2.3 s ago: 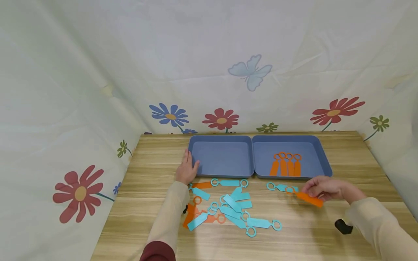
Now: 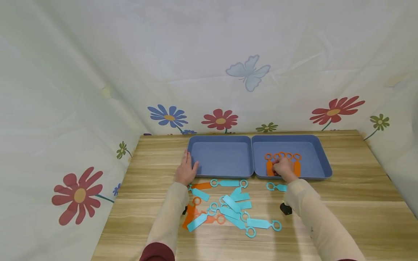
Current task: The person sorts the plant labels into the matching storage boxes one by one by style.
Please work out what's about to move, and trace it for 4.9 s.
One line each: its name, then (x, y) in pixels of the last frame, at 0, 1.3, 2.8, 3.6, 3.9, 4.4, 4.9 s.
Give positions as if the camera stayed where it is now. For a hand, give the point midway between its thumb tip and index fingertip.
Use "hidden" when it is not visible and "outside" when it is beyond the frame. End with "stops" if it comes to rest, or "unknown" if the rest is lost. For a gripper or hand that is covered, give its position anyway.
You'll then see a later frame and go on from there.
turquoise plant label: (281, 188) (281, 188) (284, 189) (284, 190) (285, 192) (278, 186) (262, 177)
right hand: (268, 166) (280, 176) (283, 187) (286, 187) (287, 189) (279, 186) (264, 177)

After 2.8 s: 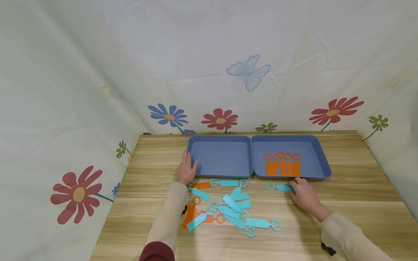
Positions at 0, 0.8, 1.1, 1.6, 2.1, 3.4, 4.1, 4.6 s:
turquoise plant label: (283, 188) (283, 189) (284, 191) (279, 184) (263, 175) (234, 162) (230, 166) (231, 165)
right hand: (283, 187) (285, 187) (286, 188) (279, 185) (263, 177) (233, 164) (231, 167) (234, 168)

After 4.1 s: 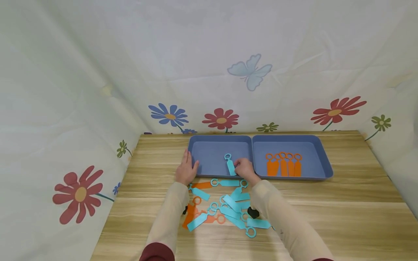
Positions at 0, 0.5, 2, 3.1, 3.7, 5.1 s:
turquoise plant label: (231, 202) (231, 202) (231, 202) (230, 205) (233, 202) (224, 183)
turquoise plant label: (243, 205) (243, 205) (243, 205) hidden (231, 212) (237, 211)
turquoise plant label: (262, 224) (262, 224) (262, 224) (254, 228) stops
right hand: (232, 167) (235, 168) (226, 183) (227, 202) (228, 203) (225, 179)

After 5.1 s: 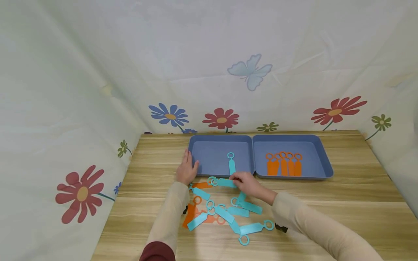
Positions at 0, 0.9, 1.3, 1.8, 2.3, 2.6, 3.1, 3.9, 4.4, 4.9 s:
turquoise plant label: (224, 183) (228, 162) (228, 166) (227, 170) stops
right hand: (226, 179) (231, 162) (232, 166) (233, 168) (234, 169) (232, 166) (227, 165) (232, 193) (239, 197) (245, 201)

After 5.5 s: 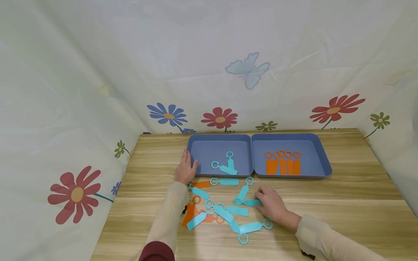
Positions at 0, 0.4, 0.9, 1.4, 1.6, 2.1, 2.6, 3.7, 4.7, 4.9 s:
turquoise plant label: (250, 203) (250, 202) (250, 200) (244, 182) (241, 177) (234, 166) (232, 160) (232, 163) stops
right hand: (250, 201) (253, 198) (254, 195) (248, 183) (245, 178) (237, 168) (234, 163) (235, 167) stops

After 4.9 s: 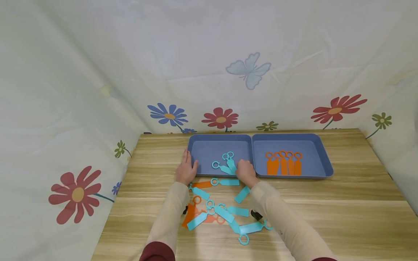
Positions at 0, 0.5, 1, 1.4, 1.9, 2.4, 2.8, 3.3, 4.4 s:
turquoise plant label: (253, 228) (253, 228) (253, 228) (253, 228) (250, 227) (250, 222) (249, 220) (249, 218) (254, 205)
right hand: (235, 170) (231, 167) (231, 188) (234, 208) (240, 221) (244, 221) (244, 219) (244, 216) (244, 196)

